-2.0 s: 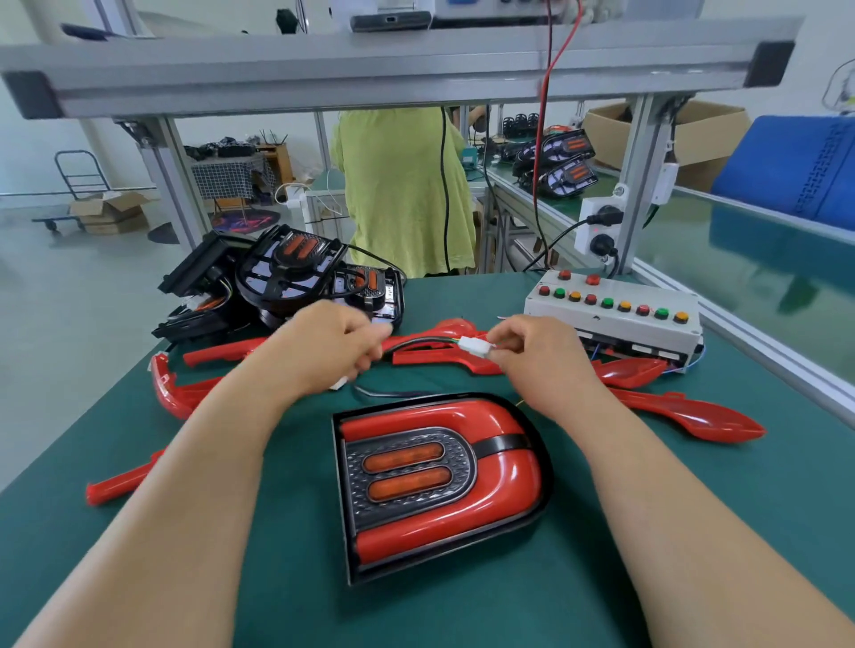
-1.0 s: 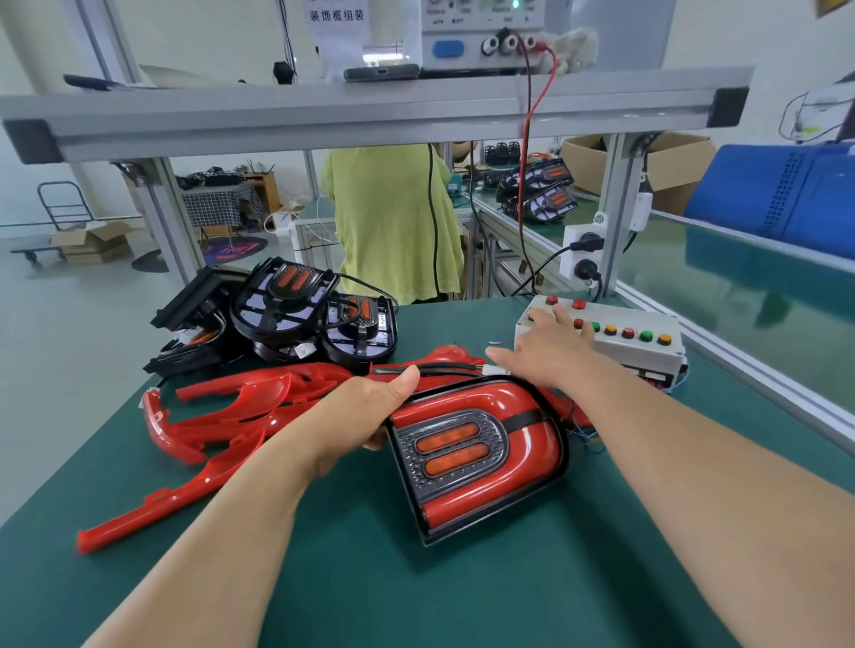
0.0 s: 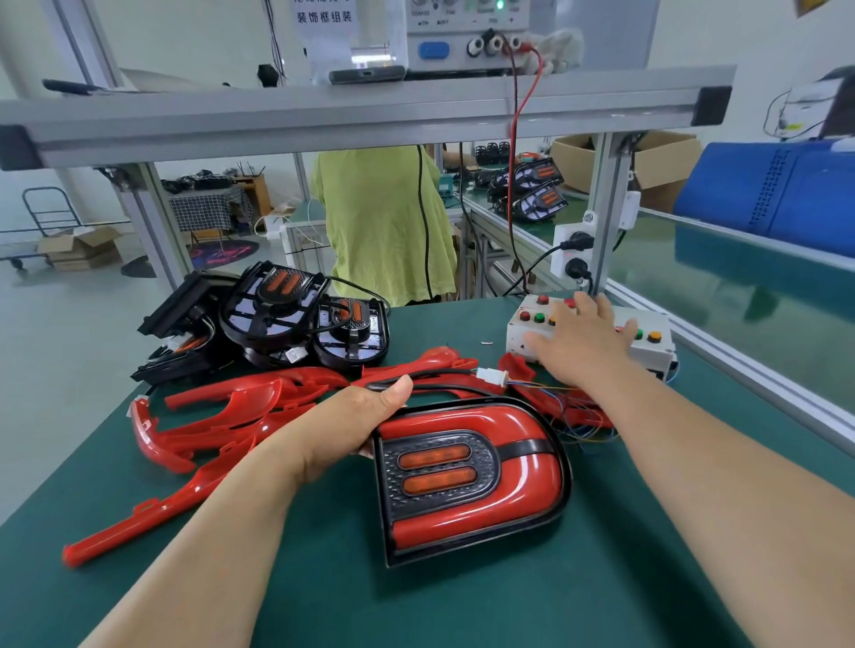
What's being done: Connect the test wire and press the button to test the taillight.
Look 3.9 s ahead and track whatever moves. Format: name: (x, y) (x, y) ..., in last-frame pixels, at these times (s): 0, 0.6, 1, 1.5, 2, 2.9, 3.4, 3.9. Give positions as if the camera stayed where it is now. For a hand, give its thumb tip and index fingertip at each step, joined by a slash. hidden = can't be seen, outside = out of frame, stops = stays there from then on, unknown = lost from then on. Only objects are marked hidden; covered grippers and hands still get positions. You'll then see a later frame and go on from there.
right hand: (530, 331)/(553, 301) (530, 343)/(554, 312) (527, 352)/(553, 311) (530, 354)/(550, 311) (529, 351)/(551, 311) (538, 360)/(551, 310) (525, 346)/(529, 307) (494, 384)/(505, 385)

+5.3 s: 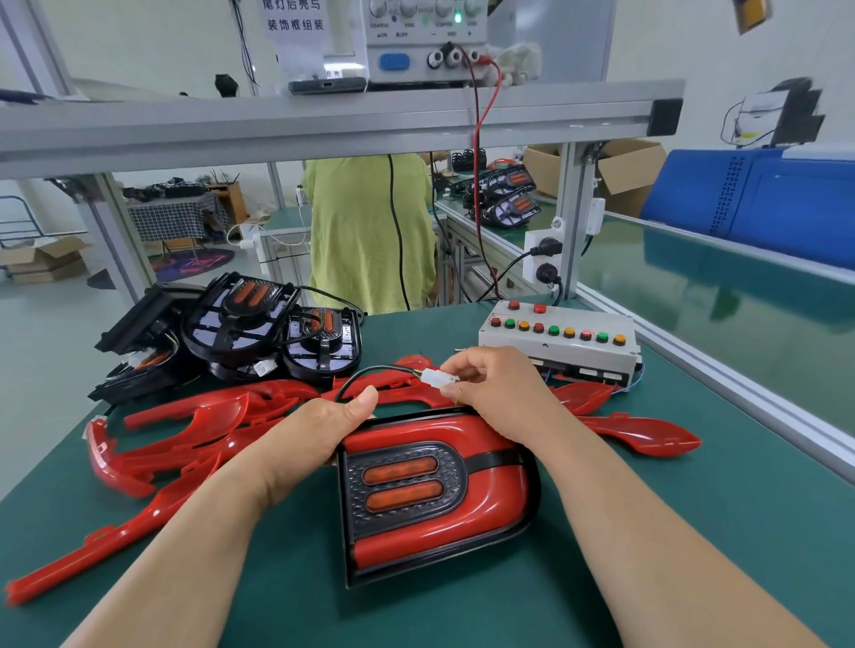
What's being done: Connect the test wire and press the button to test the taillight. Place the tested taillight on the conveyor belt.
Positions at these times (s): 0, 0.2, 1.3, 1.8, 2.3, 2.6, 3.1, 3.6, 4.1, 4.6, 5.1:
taillight with red housing: (434, 492) (435, 488) (435, 488) (435, 488) (435, 488) (435, 488) (435, 488) (438, 492) (347, 312) (308, 276) (394, 320)
multicolored test wire with white connector: (448, 382) (445, 383) (412, 382) (416, 384) (418, 384) (442, 360) (477, 382) (471, 388) (493, 402) stops
left hand: (380, 387)/(402, 436) (376, 380)/(395, 410) (399, 388)/(408, 379) (399, 391)/(404, 383) (403, 392)/(409, 385) (357, 371)/(362, 363) (361, 370)/(358, 393) (390, 407)/(381, 439) (278, 315)/(334, 321) (266, 326)/(305, 323) (318, 339)/(353, 340)
right hand: (441, 388)/(437, 370) (440, 393)/(432, 374) (407, 390)/(403, 378) (409, 395)/(408, 384) (414, 395)/(411, 384) (443, 373)/(445, 366) (469, 380)/(478, 378) (471, 391)/(473, 374) (456, 361)/(437, 347) (383, 426)/(363, 407) (442, 328)/(398, 330)

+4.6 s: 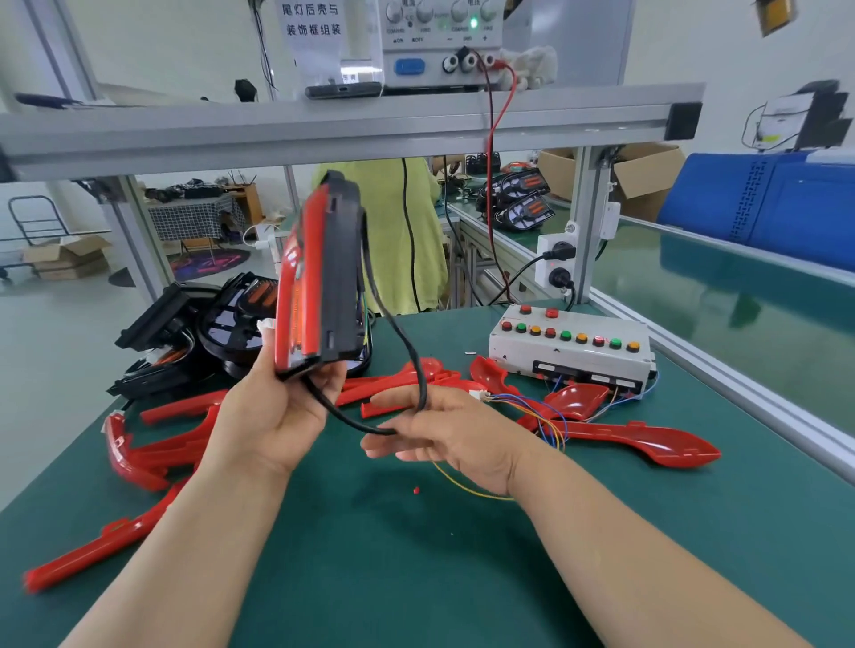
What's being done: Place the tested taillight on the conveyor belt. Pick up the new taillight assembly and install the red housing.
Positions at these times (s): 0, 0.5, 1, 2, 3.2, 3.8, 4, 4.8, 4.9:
taillight with red housing: (321, 278) (404, 323) (434, 266) outside outside outside outside outside hidden
left hand: (279, 326)/(317, 324) (329, 340)/(364, 341) (361, 305)/(399, 297) (802, 251)/(835, 233) outside outside outside (645, 302)/(646, 329) (591, 302)/(596, 330)
right hand: (391, 428)/(372, 409) (452, 332)/(408, 333) (507, 262)/(463, 306) outside outside outside outside (698, 314)/(679, 287) (639, 315)/(623, 292)

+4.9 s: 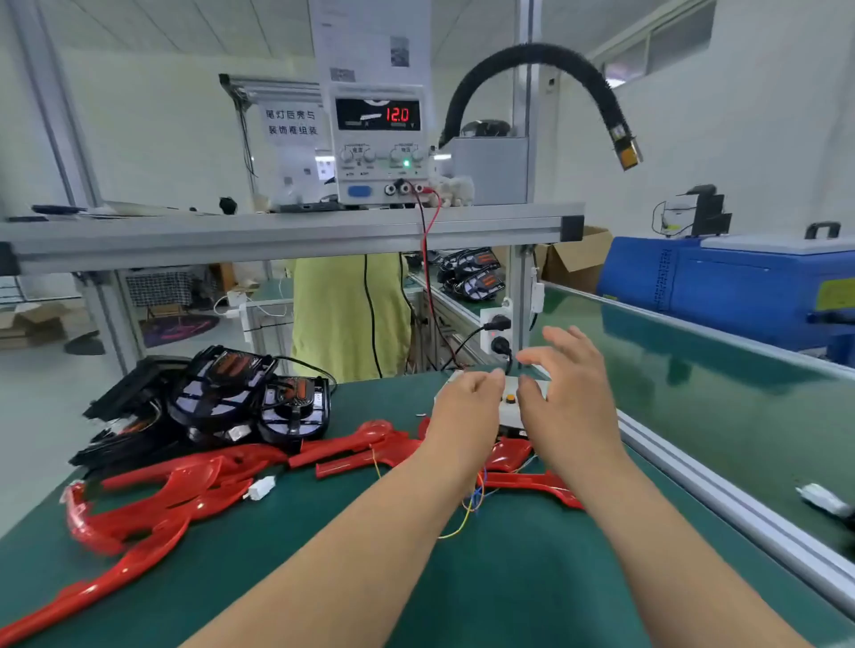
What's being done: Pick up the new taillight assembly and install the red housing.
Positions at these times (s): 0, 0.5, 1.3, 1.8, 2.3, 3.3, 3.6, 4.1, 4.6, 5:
black taillight assembly with exposed LED board: (222, 382) (222, 382) (224, 382) (228, 378) (266, 387) (379, 416) (394, 408) (380, 425) (362, 453) (366, 449)
left hand: (491, 370)/(500, 391) (303, 370)/(306, 373) (176, 388)/(171, 396) (186, 408)/(198, 396) (260, 425)/(262, 404) (166, 414)/(139, 391) (119, 470)/(124, 475) (191, 468)/(191, 467) (187, 492)/(166, 515) (176, 428)/(217, 415)
right hand: (528, 379)/(518, 362) (384, 398)/(375, 382) (201, 434)/(217, 403) (213, 428)/(215, 404) (289, 388)/(281, 392) (425, 403)/(392, 400) (442, 397)/(406, 393) (429, 402)/(393, 398) (411, 412)/(375, 417) (416, 410)/(380, 416)

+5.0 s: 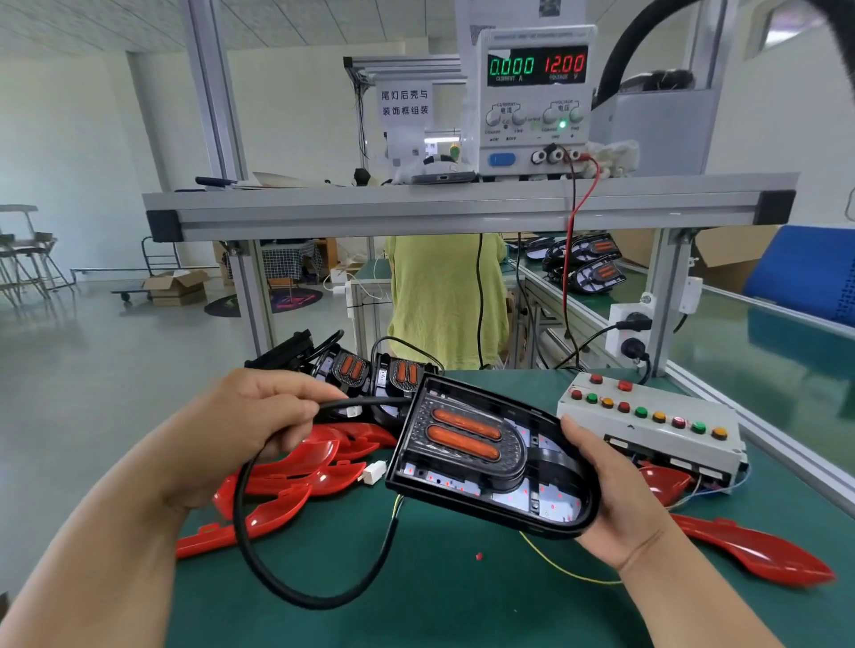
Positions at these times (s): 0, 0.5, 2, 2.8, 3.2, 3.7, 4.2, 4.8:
black taillight assembly with exposed LED board: (492, 454) (507, 475) (488, 516) (478, 474) (475, 482) (477, 488) stops
curved red housing piece: (423, 435) (423, 435) (469, 456) (530, 538) (533, 554) (543, 557) (554, 568) (551, 564)
left hand: (310, 405)/(351, 398) (322, 475)/(345, 480) (408, 454)/(417, 458) (422, 512)/(456, 489) (412, 520)/(448, 497) (425, 535)/(459, 511) (438, 554)/(466, 534) (454, 559)/(464, 526)
right hand: (558, 419)/(510, 419) (562, 416)/(517, 422) (535, 455)/(506, 480) (539, 442)/(522, 453) (538, 439)/(514, 450) (538, 430)/(516, 444) (525, 499)/(503, 459) (519, 492)/(500, 459)

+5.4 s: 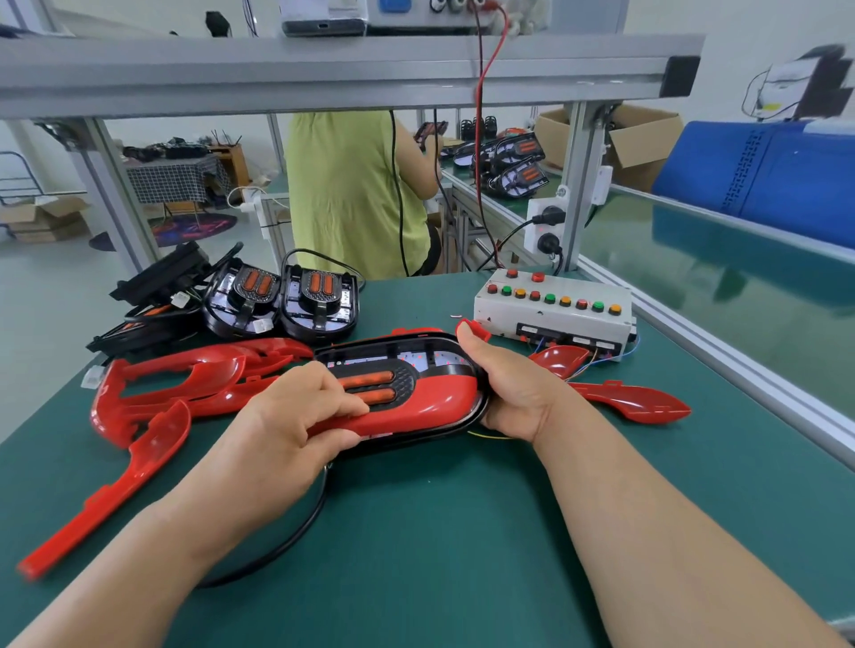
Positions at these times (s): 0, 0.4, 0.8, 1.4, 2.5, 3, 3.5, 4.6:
curved red housing piece: (418, 409) (419, 411) (421, 414) (424, 417) (416, 403) (414, 406) (415, 398) (434, 393)
left hand: (348, 443)/(366, 416) (355, 442)/(371, 417) (361, 446)/(379, 425) (369, 453)/(376, 427) (342, 411)/(354, 426) (336, 404)/(353, 416) (349, 416)/(344, 400) (448, 416)/(429, 353)
right hand: (453, 324)/(420, 349) (444, 347)/(425, 342) (445, 337)/(419, 343) (444, 393)/(420, 345) (442, 382)/(424, 331) (450, 398)/(426, 343) (449, 391)/(427, 344) (441, 337)/(424, 337)

